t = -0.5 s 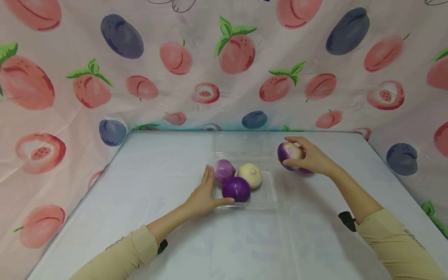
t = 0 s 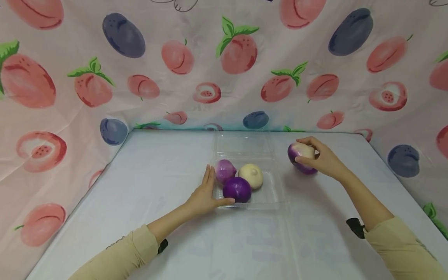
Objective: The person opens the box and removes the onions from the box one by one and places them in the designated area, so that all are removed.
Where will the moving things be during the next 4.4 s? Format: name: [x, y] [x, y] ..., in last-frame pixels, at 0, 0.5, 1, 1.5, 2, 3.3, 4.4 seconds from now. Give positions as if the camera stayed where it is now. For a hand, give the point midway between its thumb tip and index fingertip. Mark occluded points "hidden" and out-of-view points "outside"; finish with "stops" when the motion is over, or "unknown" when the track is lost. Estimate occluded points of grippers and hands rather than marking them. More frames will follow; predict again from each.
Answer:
small white and purple onion: [301, 155] [319, 160] [332, 167] [335, 163] stops
right hand: [297, 151] [312, 156] [324, 164] [328, 161] [326, 161] [326, 160] [307, 160]

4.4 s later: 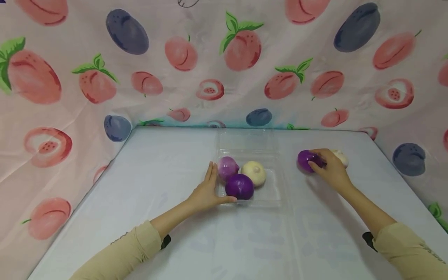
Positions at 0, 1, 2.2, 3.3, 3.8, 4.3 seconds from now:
large dark purple onion: [239, 187] [239, 187] [240, 188] [242, 185] [248, 182] [254, 181]
right hand: [310, 158] [262, 184] [240, 190] [243, 187] [249, 183] [255, 182]

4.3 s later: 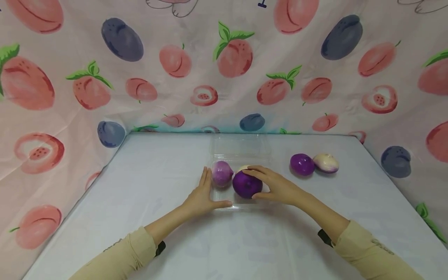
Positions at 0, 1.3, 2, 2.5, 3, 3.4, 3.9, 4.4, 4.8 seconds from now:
large dark purple onion: [247, 184] [288, 170] [327, 158] [348, 159] [363, 163] [357, 163] [351, 163] stops
right hand: [249, 185] [290, 171] [327, 160] [348, 158] [365, 159] [360, 159] [354, 158] [351, 157] [349, 156]

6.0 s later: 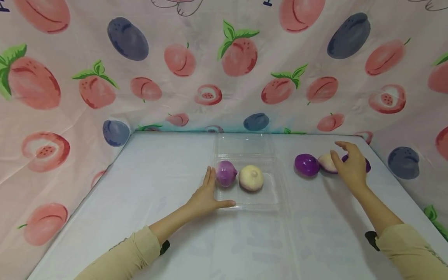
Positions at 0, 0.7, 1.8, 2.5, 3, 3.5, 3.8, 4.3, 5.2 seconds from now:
large cream-white onion: [251, 178] [251, 178] [251, 178] [251, 178] [251, 178] [251, 178] [253, 175] [259, 168] [278, 174]
right hand: [334, 147] [302, 150] [262, 171] [251, 177] [251, 178] [252, 176] [253, 174] [259, 169] [279, 174]

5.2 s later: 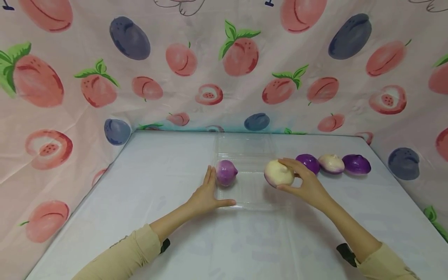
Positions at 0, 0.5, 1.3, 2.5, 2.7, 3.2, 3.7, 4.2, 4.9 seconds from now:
large cream-white onion: [279, 173] [295, 172] [303, 178] [304, 184] [305, 185] [306, 188] stops
right hand: [280, 174] [296, 172] [303, 177] [305, 183] [305, 184] [305, 185] [303, 183] [296, 178] [278, 173]

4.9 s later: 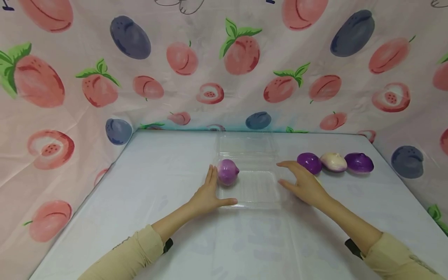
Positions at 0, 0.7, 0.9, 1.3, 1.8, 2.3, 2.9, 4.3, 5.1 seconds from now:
light purple onion: [228, 172] [228, 172] [228, 172] [228, 172] [228, 172] [228, 171] [227, 172] [252, 168] [279, 168]
right hand: [279, 173] [253, 171] [247, 171] [235, 173] [230, 169] [227, 169] [227, 169] [251, 168] [275, 165]

